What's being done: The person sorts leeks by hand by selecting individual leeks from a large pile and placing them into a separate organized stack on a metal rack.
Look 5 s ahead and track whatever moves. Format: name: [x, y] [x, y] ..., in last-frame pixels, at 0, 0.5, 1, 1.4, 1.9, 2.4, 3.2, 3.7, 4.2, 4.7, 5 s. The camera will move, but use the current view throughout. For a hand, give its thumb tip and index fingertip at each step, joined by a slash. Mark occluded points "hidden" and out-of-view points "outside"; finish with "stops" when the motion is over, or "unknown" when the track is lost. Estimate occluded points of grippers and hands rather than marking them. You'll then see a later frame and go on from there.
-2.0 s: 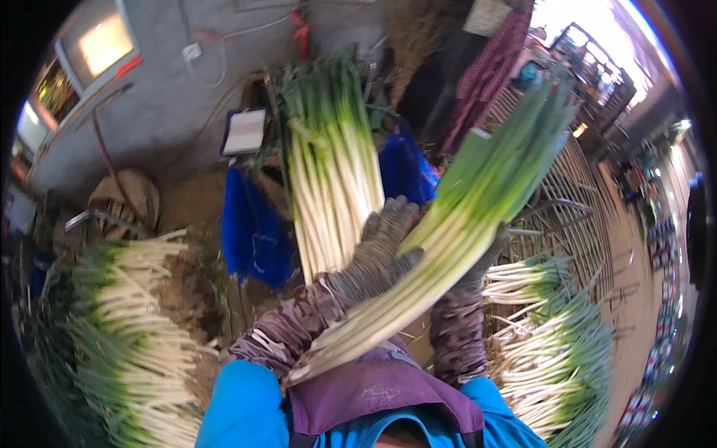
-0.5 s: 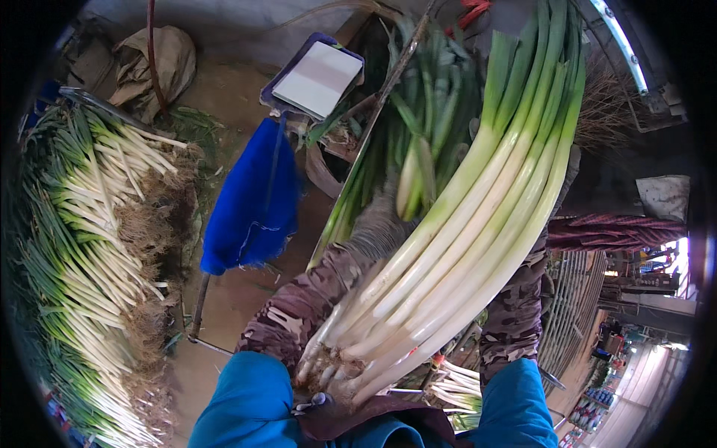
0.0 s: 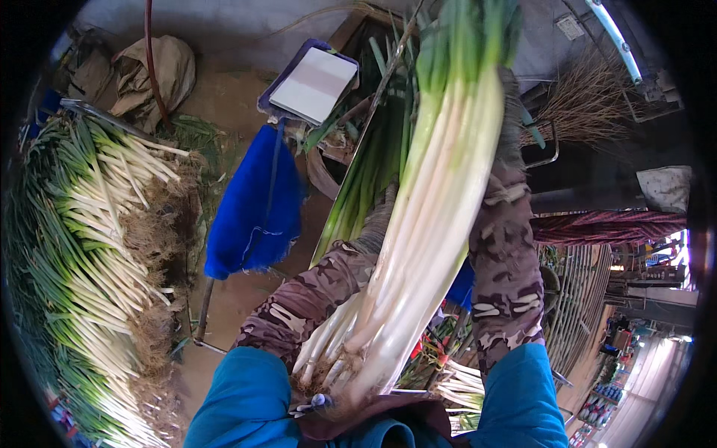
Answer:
large bunch of leeks: [446, 179] [394, 201] [377, 214] [379, 228] [379, 258] [372, 263] [369, 268] [373, 267] [370, 262] [367, 266] [366, 270]
left hand: [422, 227]/[398, 182] [343, 278]/[329, 256] [312, 297]/[310, 287] [330, 273]/[333, 270] [323, 317]/[321, 303] [309, 326]/[306, 307] [317, 335]/[314, 320] [308, 324]/[305, 311] [306, 334]/[304, 323] [317, 341]/[310, 328] [307, 364]/[302, 351]
right hand: [510, 90]/[490, 78] [398, 115]/[384, 125] [388, 128]/[377, 138] [336, 204]/[339, 210] [326, 314]/[328, 302] [326, 328]/[325, 321] [329, 327]/[331, 324] [330, 330]/[330, 324] [323, 331]/[326, 323] [326, 330]/[328, 326] [328, 331]/[329, 331]

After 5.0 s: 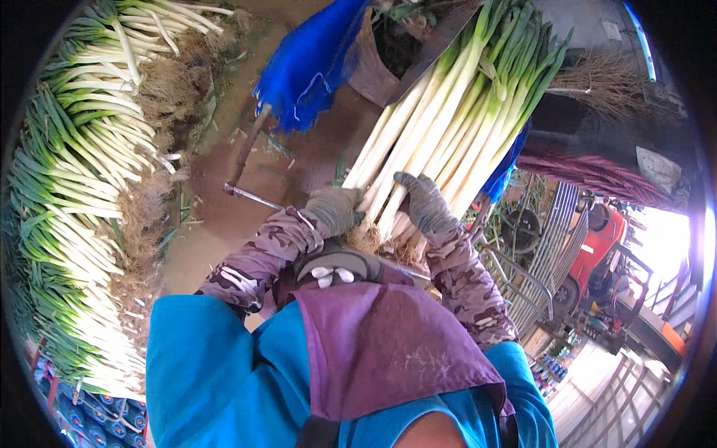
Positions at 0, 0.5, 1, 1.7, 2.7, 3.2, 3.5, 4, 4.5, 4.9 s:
large bunch of leeks: [446, 118] [449, 111] [451, 105] [450, 108] [455, 97] [450, 98] [449, 101] [439, 94] [430, 98] [434, 107]
left hand: [360, 216]/[352, 203] [371, 208]/[364, 198] [376, 203]/[373, 190] [374, 192]/[363, 180] [385, 202]/[386, 156] [375, 204]/[373, 154] [387, 101]/[435, 87] [419, 65]/[426, 76] [405, 67]/[414, 80] [408, 64]/[420, 78]
right hand: [398, 172]/[393, 176] [391, 183]/[392, 191] [395, 182]/[395, 188] [386, 182]/[385, 172] [423, 92]/[420, 96] [400, 101]/[406, 109] [349, 174]/[362, 166] [331, 189]/[357, 185] [340, 215]/[358, 208] [333, 222]/[345, 224]

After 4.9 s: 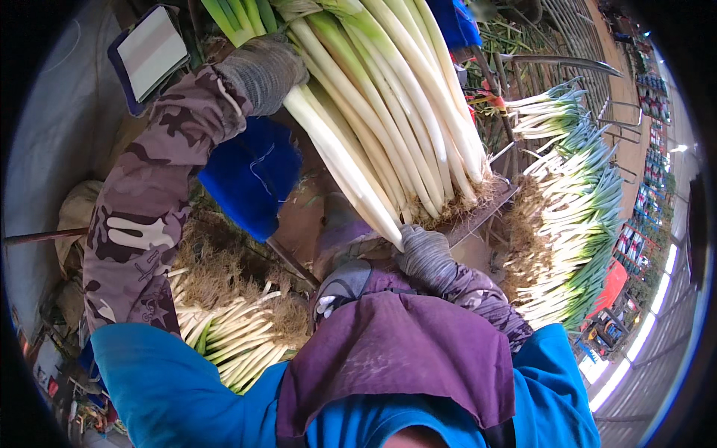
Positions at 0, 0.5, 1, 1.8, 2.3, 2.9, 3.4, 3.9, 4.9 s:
large bunch of leeks: [336, 78] [339, 77] [335, 67] [337, 65] [341, 82] [342, 74] [334, 71] [348, 69] [358, 62]
left hand: [267, 89]/[290, 72] [270, 90]/[296, 75] [272, 96]/[301, 84] [334, 79]/[336, 55] [336, 99]/[319, 89] [332, 116]/[340, 100] [336, 83]/[337, 69] [344, 75]/[346, 54] [366, 44]/[351, 39]
right hand: [395, 251]/[404, 235] [392, 243]/[402, 224] [404, 175]/[408, 141] [363, 145]/[385, 123] [366, 194]/[378, 163] [342, 100]/[366, 71] [340, 170]/[375, 123] [426, 104]/[421, 79] [396, 167]/[411, 115]

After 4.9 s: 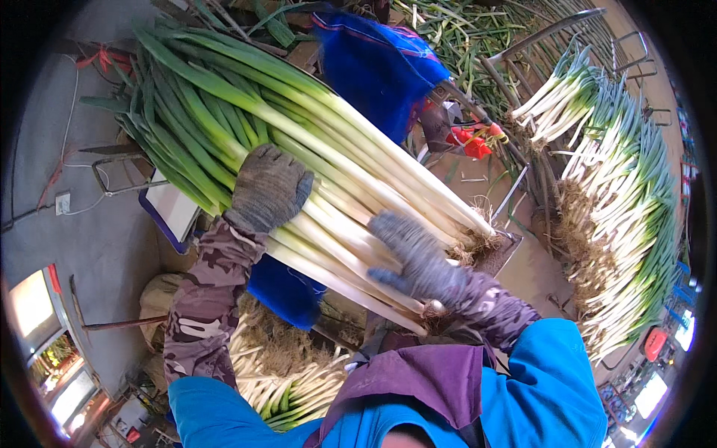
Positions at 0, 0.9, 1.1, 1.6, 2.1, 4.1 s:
large bunch of leeks: [308, 196] [305, 198] [304, 194] [306, 195] [306, 196] [321, 189]
left hand: [308, 175]/[296, 173] [319, 166]/[322, 144] [339, 145]/[328, 127] [340, 146]/[326, 132] [322, 144]/[302, 137] [343, 152]/[337, 141]
right hand: [373, 273]/[374, 221] [358, 208]/[383, 167] [357, 207]/[384, 165] [363, 208]/[375, 175] [366, 201]/[373, 184] [379, 242]/[394, 198]

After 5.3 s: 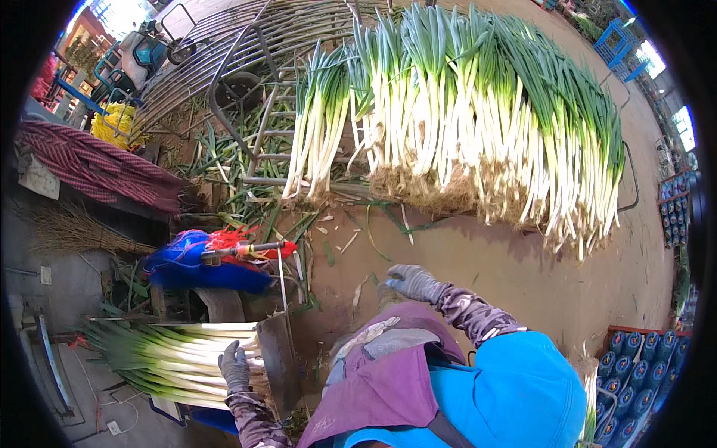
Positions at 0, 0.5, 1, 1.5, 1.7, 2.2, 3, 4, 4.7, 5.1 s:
small handful of leeks: hidden hidden [403, 109] [390, 91] [392, 94] [373, 87] [339, 104] [352, 129] [344, 123] [342, 113]
thin single leek: hidden hidden hidden hidden hidden hidden [414, 102] [344, 94] [285, 116] [285, 116]
left hand: [241, 349]/[236, 341] [287, 269]/[284, 261] [287, 248]/[286, 244] [318, 207]/[317, 204] [355, 161]/[354, 161] [371, 119]/[369, 124] [323, 149]/[325, 154] [339, 175]/[342, 175] [333, 171]/[336, 175] [334, 160]/[334, 160]
right hand: [386, 284]/[389, 275] [397, 195]/[405, 193] [396, 166]/[419, 159] [388, 141]/[395, 143] [392, 150]/[395, 149] [374, 141]/[375, 152] [393, 118]/[402, 119] [325, 86]/[333, 88] [407, 120]/[425, 122] [383, 113]/[393, 120]

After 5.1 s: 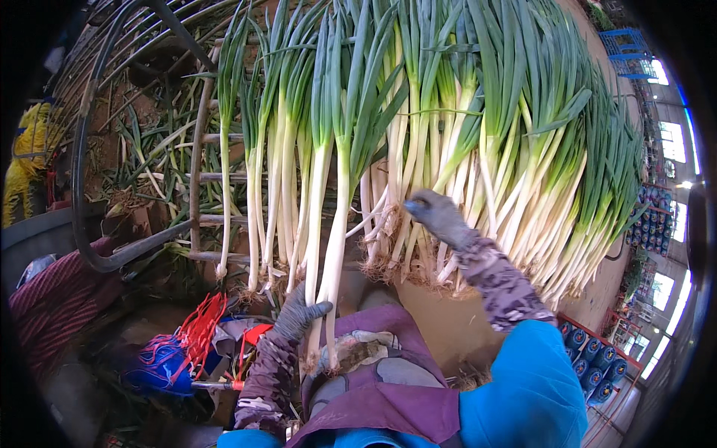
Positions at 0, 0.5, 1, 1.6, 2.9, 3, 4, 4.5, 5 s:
small handful of leeks: [332, 179] [269, 199] [264, 198] [249, 201] [224, 229] [232, 232] [264, 213] [406, 199] [443, 199]
single leek with bent leaf: hidden [300, 185] [313, 188] [297, 185] [261, 224] [261, 223] [291, 198] [286, 204] [286, 204]
left hand: [333, 306]/[327, 283] [306, 329]/[298, 307] [287, 294]/[289, 286] [262, 292]/[271, 290] [250, 322]/[243, 310] [254, 323]/[248, 310] [292, 324]/[271, 308] [326, 293]/[324, 278] [369, 194]/[355, 187]
right hand: [408, 205]/[415, 201] [284, 223]/[285, 215] [293, 216]/[303, 216] [286, 205]/[282, 217] [247, 250]/[241, 260] [248, 249]/[240, 260] [260, 217]/[257, 223] [422, 171]/[395, 168] [457, 193]/[435, 185]

